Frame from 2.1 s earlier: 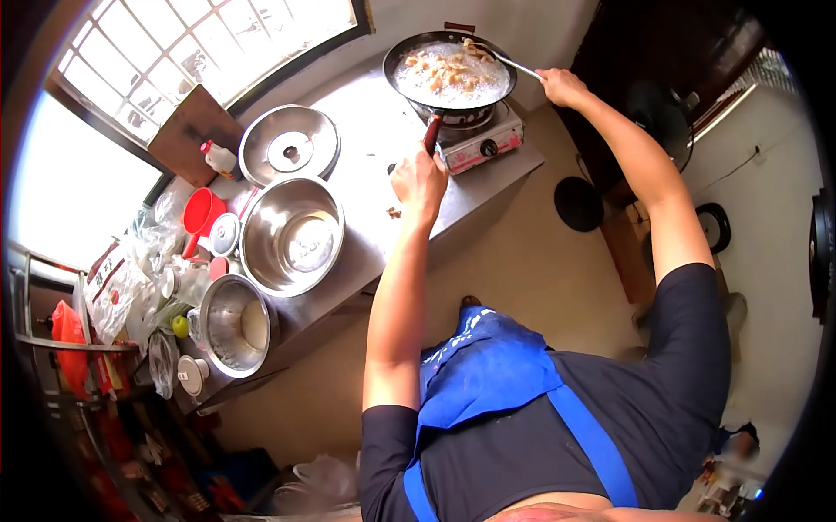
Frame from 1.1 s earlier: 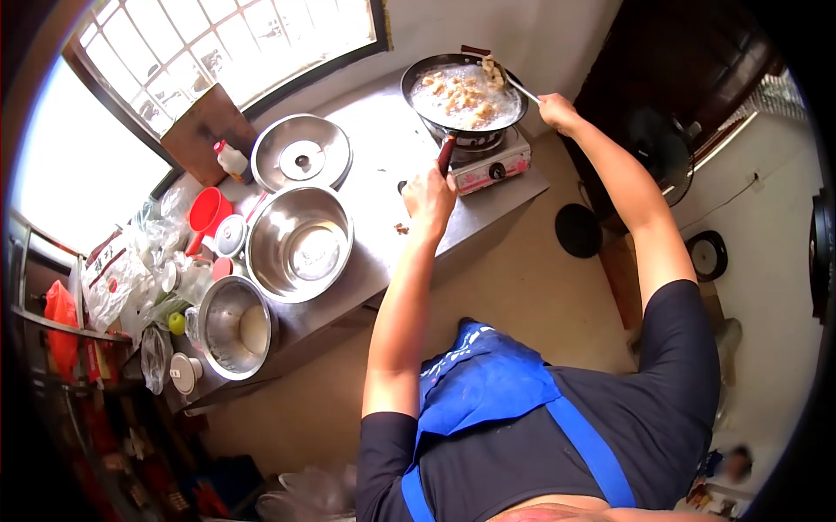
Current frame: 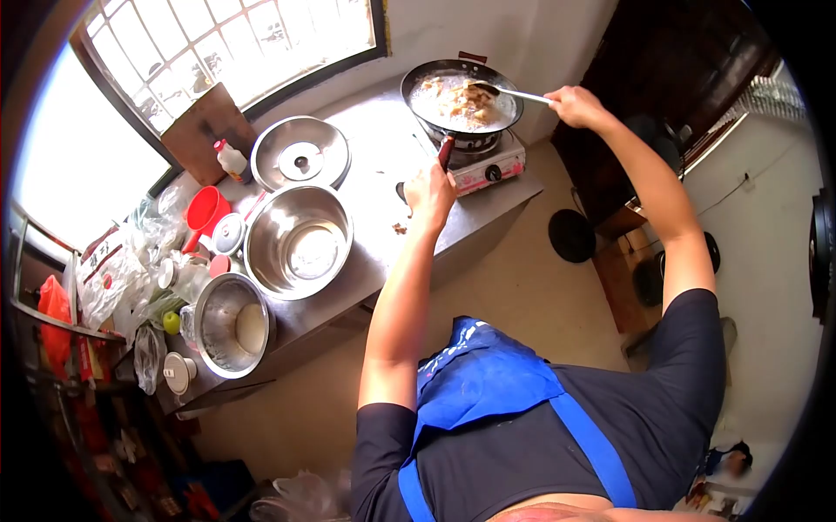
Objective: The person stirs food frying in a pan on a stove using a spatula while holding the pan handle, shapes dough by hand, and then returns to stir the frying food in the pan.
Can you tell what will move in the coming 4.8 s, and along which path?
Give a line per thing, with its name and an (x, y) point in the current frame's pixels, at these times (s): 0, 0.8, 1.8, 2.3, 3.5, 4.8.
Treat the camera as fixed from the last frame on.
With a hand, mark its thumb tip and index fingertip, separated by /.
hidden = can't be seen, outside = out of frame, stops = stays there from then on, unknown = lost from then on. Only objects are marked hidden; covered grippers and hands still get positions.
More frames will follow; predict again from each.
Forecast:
long metal spatula: (512, 93) (499, 112) (481, 124) (501, 108) (438, 98) (501, 102)
golden fried food pieces: (464, 100) (450, 98) (448, 86) (456, 84) (436, 86) (467, 96)
right hand: (551, 103)/(547, 99) (542, 103)/(536, 100) (504, 141)/(502, 143) (533, 119)/(533, 130) (461, 87)/(473, 88) (539, 117)/(536, 120)

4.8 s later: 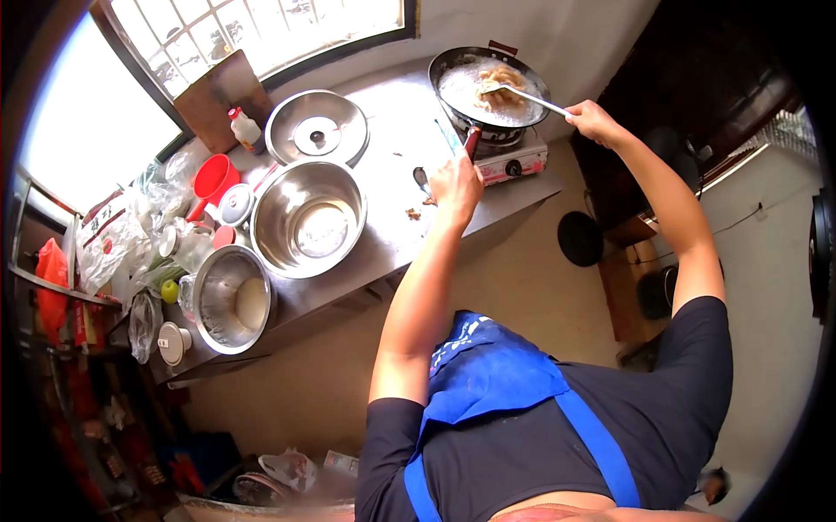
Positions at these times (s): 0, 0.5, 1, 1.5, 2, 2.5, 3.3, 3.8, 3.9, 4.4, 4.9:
long metal spatula: (533, 98) (516, 66) (518, 77) (521, 88) (552, 90) (565, 84) (546, 111) (560, 91) (558, 94) (528, 121) (511, 112)
right hand: (570, 119)/(566, 121) (548, 79)/(542, 72) (546, 86)/(538, 81) (553, 97)/(542, 94) (596, 103)/(585, 98) (617, 92)/(606, 90) (591, 121)/(581, 120) (617, 93)/(608, 95) (615, 90)/(607, 93) (563, 133)/(559, 131) (539, 137)/(536, 136)

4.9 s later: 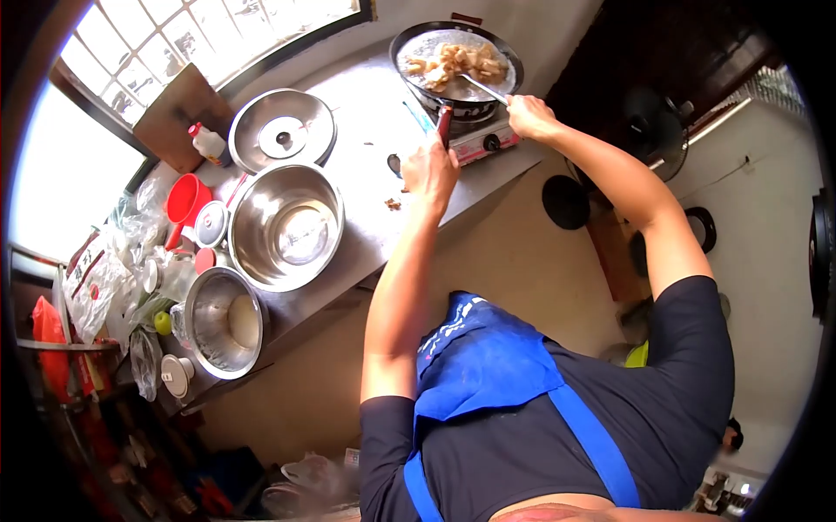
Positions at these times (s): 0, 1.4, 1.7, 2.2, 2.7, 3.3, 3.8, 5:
long metal spatula: (482, 86) (503, 69) (486, 53) (505, 39) (487, 65) (516, 66) (513, 53) (500, 74)
left hand: (448, 153)/(435, 144) (449, 178)/(418, 167) (422, 271)/(419, 269) (381, 358)/(382, 361) (376, 380)/(378, 386) (382, 359)/(382, 365) (461, 181)/(417, 153) (455, 146)/(437, 135)
right hand: (515, 110)/(512, 109) (550, 84)/(539, 83) (523, 64)/(514, 66) (540, 54)/(532, 51) (513, 80)/(507, 84) (553, 88)/(543, 86) (543, 66)/(541, 76) (537, 85)/(526, 87)

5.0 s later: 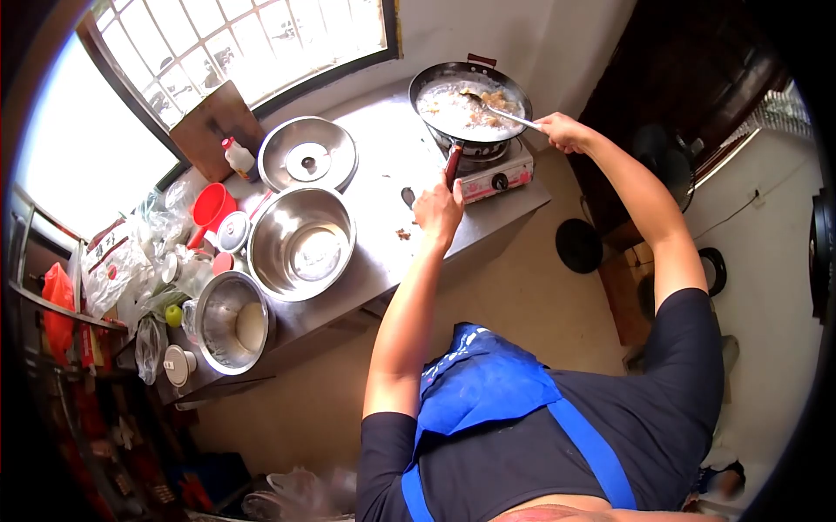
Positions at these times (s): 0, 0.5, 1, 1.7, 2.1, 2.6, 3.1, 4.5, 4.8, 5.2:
long metal spatula: (506, 115) (530, 88) (522, 106) (495, 119) (509, 102) (528, 96) (526, 115) stops
golden fried food pieces: (481, 104) (465, 107) (462, 110) (454, 101) (456, 102) (464, 100) (467, 95) (462, 100) (465, 98) (470, 96)
left hand: (458, 181)/(443, 171) (457, 182)/(444, 172) (469, 178)/(455, 181) (459, 180)/(446, 176) (461, 179)/(442, 185) (457, 179)/(442, 180) (452, 181)/(442, 182) (455, 180)/(441, 182) (448, 185)/(438, 183) (440, 184)/(437, 181)
right hand: (539, 125)/(530, 127) (572, 89)/(568, 88) (563, 91)/(559, 89) (523, 131)/(524, 133) (545, 106)/(542, 109) (558, 72)/(560, 74) (563, 119)/(564, 121) (566, 92)/(562, 93) (565, 108)/(567, 110) (554, 123)/(558, 128)

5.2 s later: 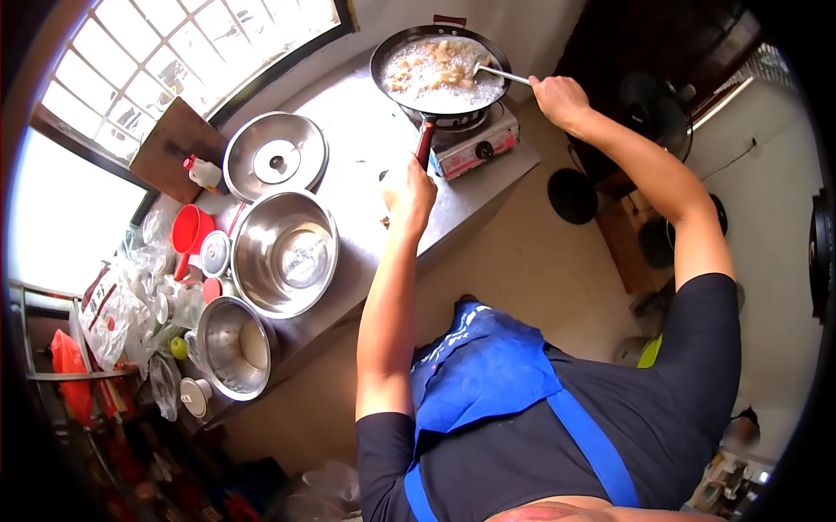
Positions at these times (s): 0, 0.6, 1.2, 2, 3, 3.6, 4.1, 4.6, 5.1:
long metal spatula: (502, 74) (489, 61) (474, 53) (495, 74) (469, 65) (491, 69) (445, 71) (491, 83) (447, 76)
golden fried food pieces: (438, 67) (429, 65) (422, 72) (420, 71) (431, 71) (429, 77) (429, 75) (428, 76) (433, 82)
left hand: (418, 173)/(414, 170) (425, 177)/(412, 169) (429, 227)/(416, 223) (396, 381)/(401, 386) (398, 406)/(400, 409) (397, 409)/(398, 411) (404, 414)/(404, 417) (394, 400)/(395, 403) (396, 404)/(397, 408)
right hand: (538, 87)/(544, 91) (538, 73)/(525, 61) (520, 63)/(518, 59) (550, 84)/(547, 76) (510, 73)/(505, 68) (542, 78)/(537, 69) (490, 81)/(483, 78) (547, 100)/(533, 87) (504, 91)/(496, 81)

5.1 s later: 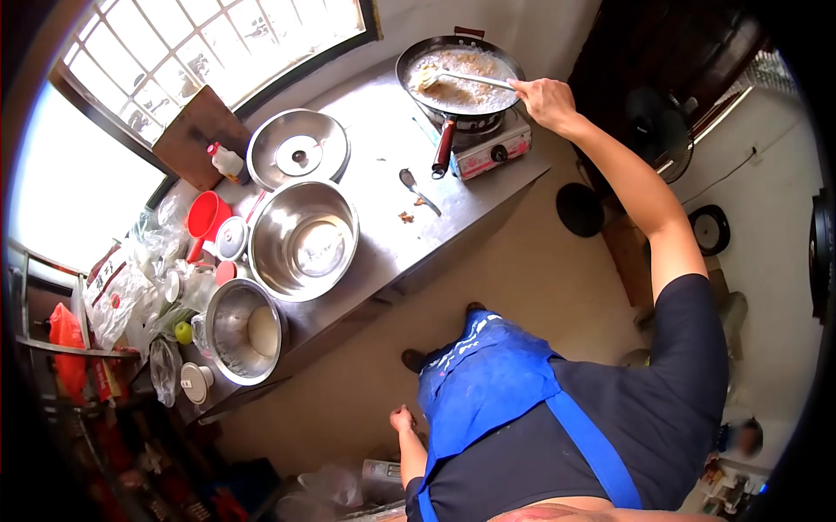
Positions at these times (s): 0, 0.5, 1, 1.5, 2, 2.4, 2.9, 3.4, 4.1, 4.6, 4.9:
long metal spatula: (470, 77) (506, 93) (522, 80) (513, 93) (512, 96) (509, 105) (517, 111) (486, 127) hidden hidden hidden
small white dough-like wad: hidden hidden hidden hidden hidden hidden hidden hidden (278, 459) (213, 480) (210, 485)
left hand: (403, 403)/(404, 406) (409, 404)/(407, 408) (403, 400)/(406, 406) (410, 407)/(410, 412) (405, 402)/(403, 408) (408, 403)/(407, 409) (408, 405)/(407, 410) (398, 408)/(392, 406) (268, 480)/(271, 449) (210, 483)/(208, 468) (218, 484)/(210, 478)
right hand: (520, 91)/(513, 83) (553, 108)/(546, 100) (568, 89)/(564, 96) (548, 94)/(543, 91) (545, 101)/(537, 106) (536, 114)/(533, 121) (547, 126)/(552, 101) (446, 271)/(434, 266) (273, 456)/(275, 453) (207, 481)/(207, 481) (200, 487)/(199, 487)

